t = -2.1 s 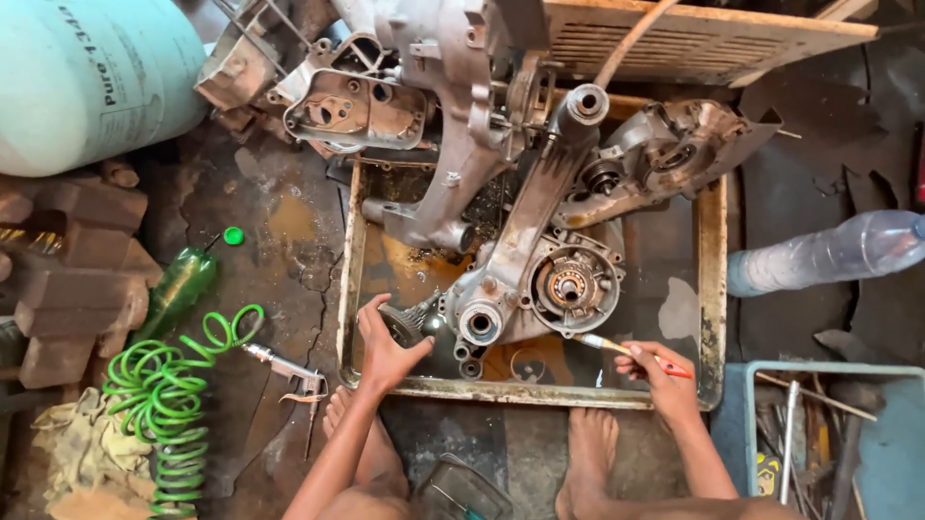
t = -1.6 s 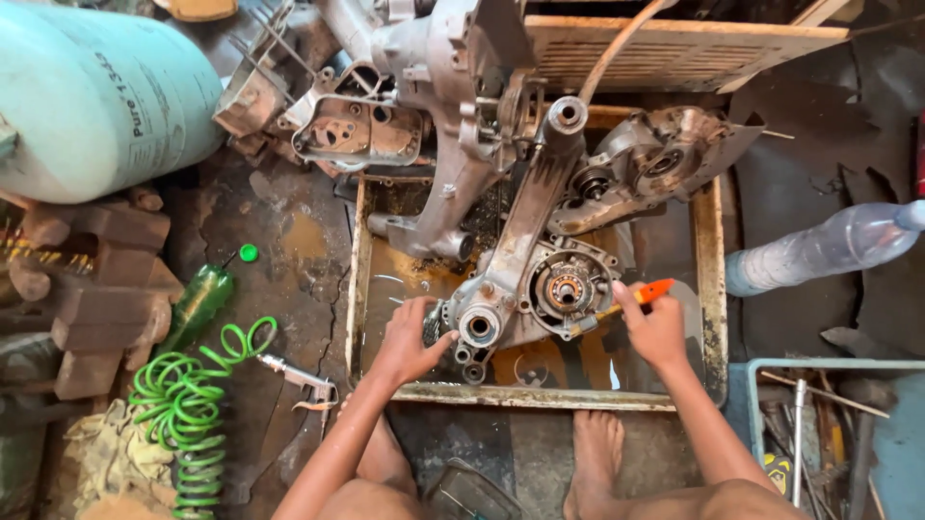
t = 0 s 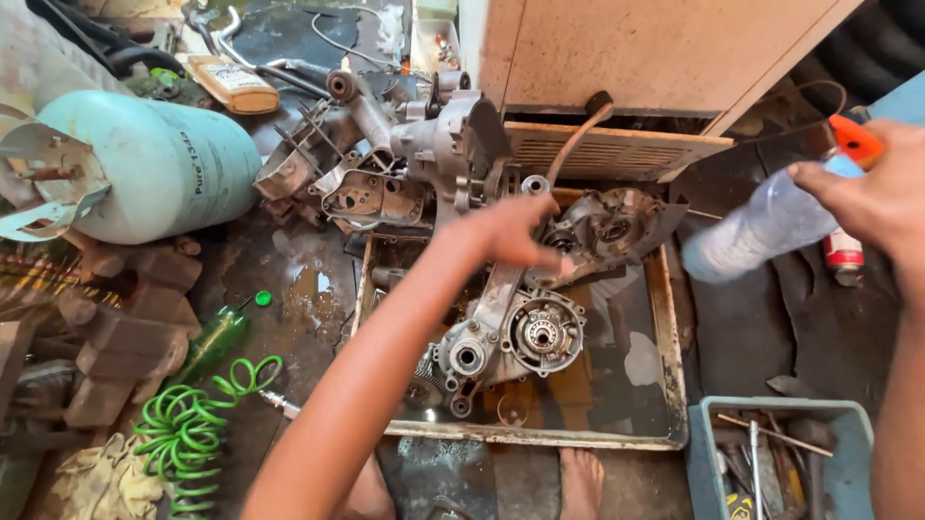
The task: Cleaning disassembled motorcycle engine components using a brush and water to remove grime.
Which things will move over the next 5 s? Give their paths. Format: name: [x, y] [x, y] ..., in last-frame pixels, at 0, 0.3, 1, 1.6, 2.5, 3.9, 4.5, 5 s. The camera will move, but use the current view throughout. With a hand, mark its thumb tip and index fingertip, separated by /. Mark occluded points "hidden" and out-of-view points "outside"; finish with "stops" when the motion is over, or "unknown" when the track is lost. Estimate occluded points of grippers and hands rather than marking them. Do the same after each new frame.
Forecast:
orange-handled brush: [858, 142] [781, 178] [608, 258] [582, 315] [579, 318] [565, 350] [568, 343] [579, 326]
clear plastic bottle with blue cap: [766, 224] [655, 235] [443, 430] [464, 435] [445, 327] [374, 297] stops
left hand: [567, 270]/[564, 210] [585, 336]/[550, 220] [479, 444]/[477, 402] [506, 427]/[491, 413] [458, 367]/[451, 327] [436, 276]/[413, 233] [491, 381]/[504, 347] [505, 353]/[503, 341]
right hand: [795, 164]/[857, 174] [752, 186]/[789, 202] [573, 268]/[591, 272] [562, 323]/[555, 324] [568, 325]/[574, 325] [550, 360]/[565, 364] [556, 342]/[566, 344] [569, 330]/[565, 327]

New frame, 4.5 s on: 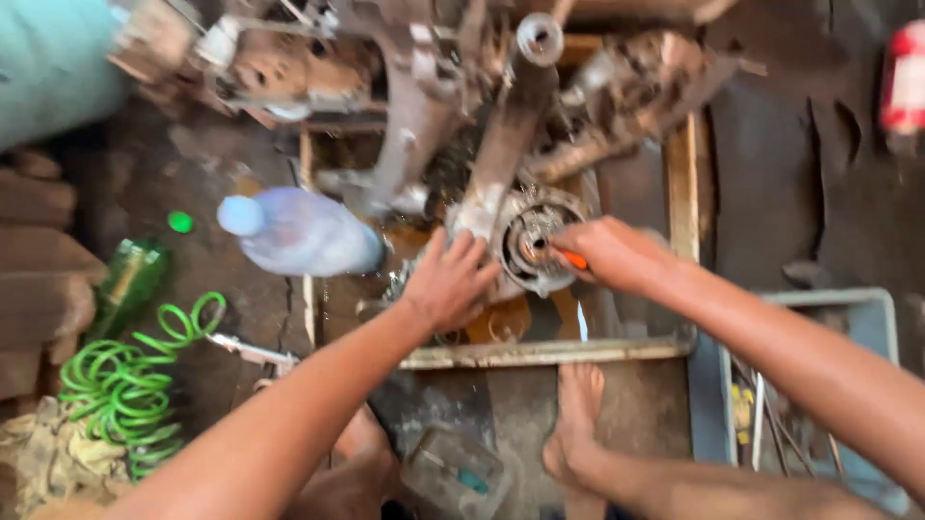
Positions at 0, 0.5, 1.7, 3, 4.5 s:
orange-handled brush: [571, 259] [584, 238] [570, 242] [596, 257] [581, 255]
left hand: [478, 307]/[493, 267] [494, 279]/[491, 264] stops
right hand: [557, 259]/[568, 260] [573, 243]/[568, 239] [565, 252]/[567, 237] [561, 275]/[565, 264] [544, 261]/[559, 256]

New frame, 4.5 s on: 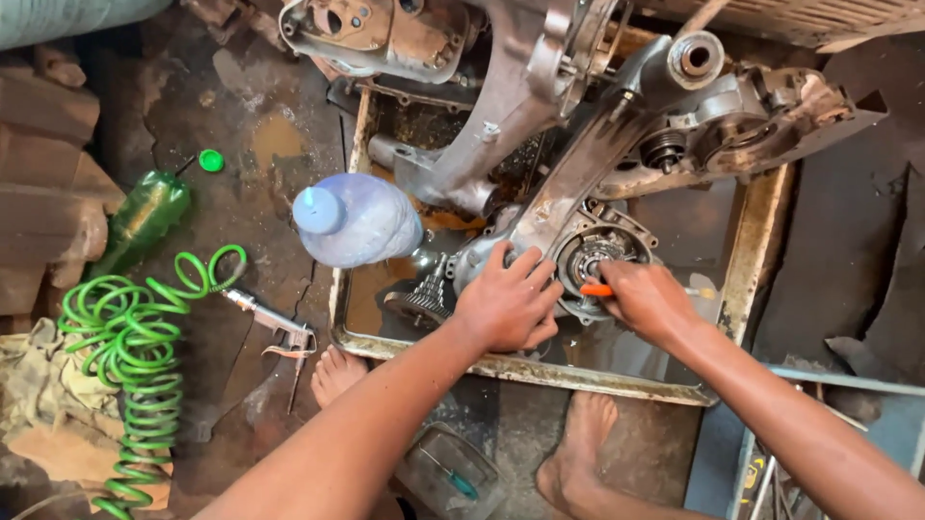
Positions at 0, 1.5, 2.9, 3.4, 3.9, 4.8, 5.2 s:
orange-handled brush: [636, 292] [646, 261] [617, 268] [652, 281] [648, 277] [647, 307] [655, 301]
right hand: [594, 289]/[610, 286] [626, 263]/[633, 264] [601, 270]/[591, 259] [644, 285]/[632, 271] [637, 284]/[626, 269] [639, 308]/[627, 302] [635, 305]/[631, 296]

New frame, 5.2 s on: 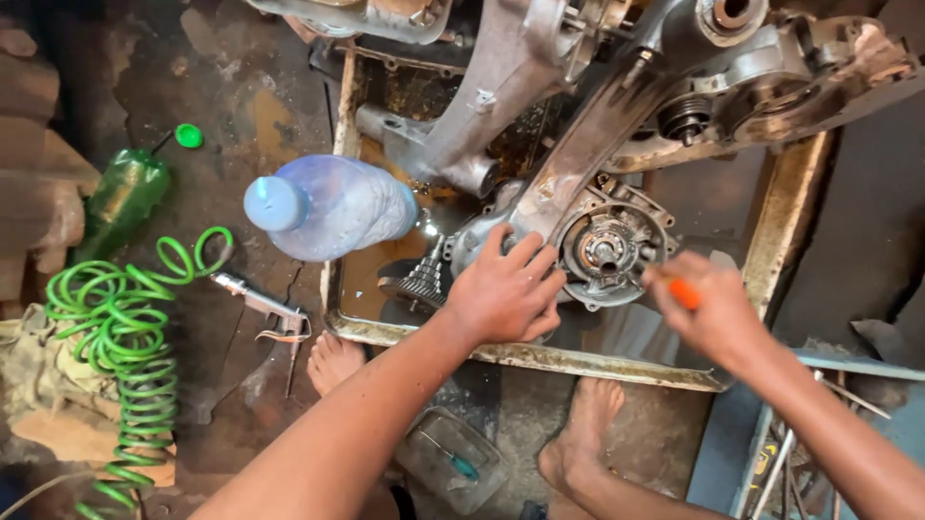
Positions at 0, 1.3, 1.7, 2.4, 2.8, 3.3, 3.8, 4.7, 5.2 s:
orange-handled brush: [671, 283] [671, 185] [663, 205] [700, 279] [895, 330] [803, 318] [770, 363] [735, 337] [724, 355]
crankcase half with long arm and round bearing housing: [568, 207] [588, 215] [580, 212] [604, 253] [752, 246] [678, 240] [667, 262] [641, 243] [631, 257]
left hand: [550, 298]/[550, 277] [739, 51]/[756, 36] [726, 44]/[721, 49] [813, 138]/[723, 139] [846, 75]/[805, 32] [653, 56]/[619, 56] [625, 165]/[648, 76] [571, 123]/[626, 32] [551, 134]/[586, 65]
right hand: [649, 287]/[645, 277] [646, 184]/[658, 189] [625, 228]/[651, 190] [676, 294]/[697, 283] [786, 337]/[826, 322] [700, 327]/[744, 310] [647, 360]/[709, 357] [694, 347]/[721, 365] [689, 368]/[709, 378]

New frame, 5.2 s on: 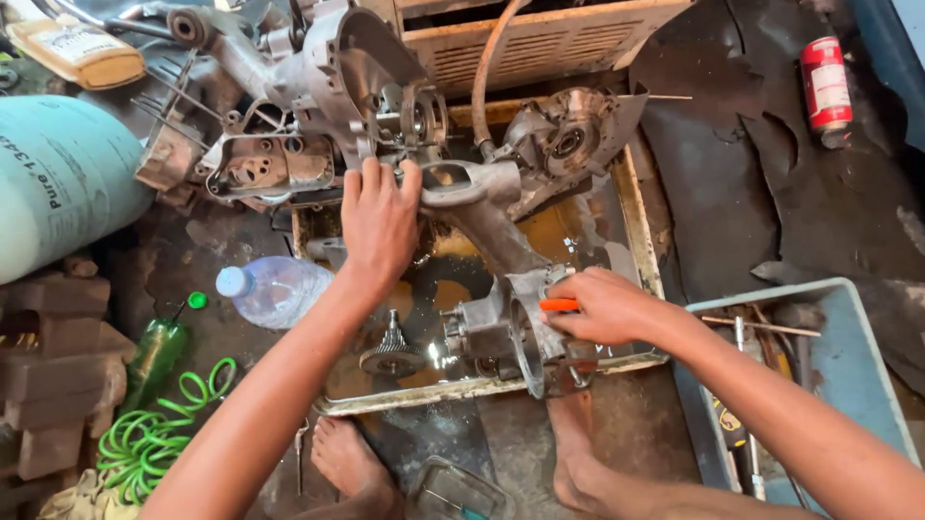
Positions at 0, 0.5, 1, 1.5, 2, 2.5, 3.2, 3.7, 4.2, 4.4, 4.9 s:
orange-handled brush: [571, 305] [595, 325] [517, 302] [506, 282] [526, 240] [562, 241] [561, 236] [539, 257] [557, 247] [578, 271] [501, 388]
crankcase half with long arm and round bearing housing: [509, 272] [546, 272] [537, 263] [543, 249] [502, 281] [515, 275] [497, 283] [465, 277] stops
left hand: [412, 209]/[402, 165] [467, 171]/[479, 138] [487, 163]/[502, 126] [502, 329]/[490, 277] [435, 341]/[435, 265] [445, 351]/[449, 269] [411, 337]/[400, 262] [385, 312]/[364, 293] [381, 314]/[375, 306] [374, 306]/[372, 303] [381, 313]/[374, 297]
right hand: [552, 323]/[571, 326] [576, 344]/[601, 345] [500, 308]/[527, 329] [489, 289]/[515, 313] [482, 250]/[489, 280] [535, 249]/[553, 234] [544, 239]/[550, 234] [516, 257]/[517, 255] [532, 242]/[542, 242] [547, 277]/[570, 299] [488, 404]/[484, 395]

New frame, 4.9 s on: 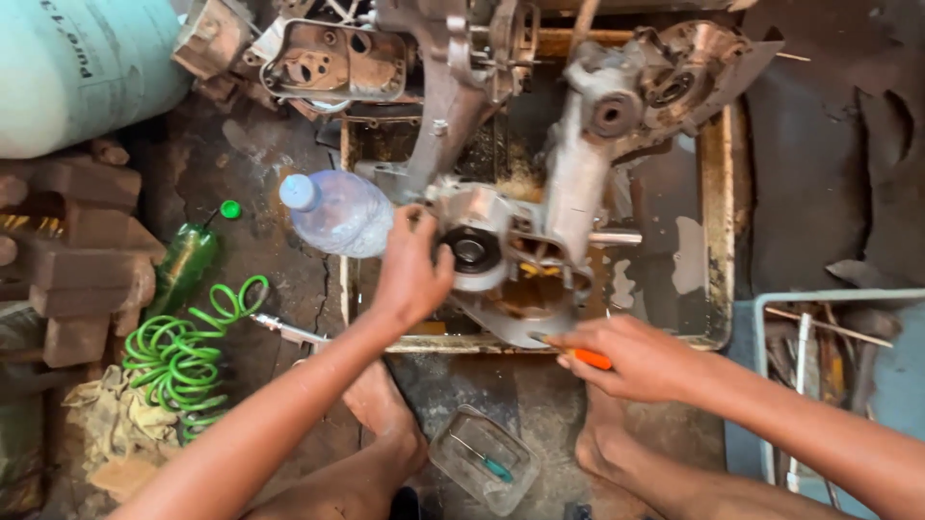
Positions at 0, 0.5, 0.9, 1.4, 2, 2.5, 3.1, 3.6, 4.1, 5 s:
orange-handled brush: [575, 351] [581, 352] [595, 351] [608, 341] [590, 352] [605, 362] [592, 342] [580, 354] [566, 318] [567, 342]
crankcase half with long arm and round bearing housing: [549, 228] [565, 233] [594, 235] [600, 243] [594, 239] [606, 236] [598, 242] [586, 243] [598, 237] [607, 242]
left hand: [449, 251]/[442, 233] [466, 261]/[456, 246] [524, 287]/[513, 235] [523, 291]/[511, 229] [502, 293]/[512, 222] [522, 304]/[527, 234] [502, 300]/[508, 229] [491, 296]/[489, 228] [496, 290]/[503, 227] [509, 303]/[517, 233]
right hand: [561, 365]/[553, 355] [570, 355]/[577, 350] [584, 353]/[584, 344] [596, 342]/[594, 342] [573, 353]/[565, 354] [586, 358]/[583, 363] [600, 337]/[578, 336] [585, 349]/[560, 346] [555, 323]/[550, 317] [561, 331]/[564, 325]

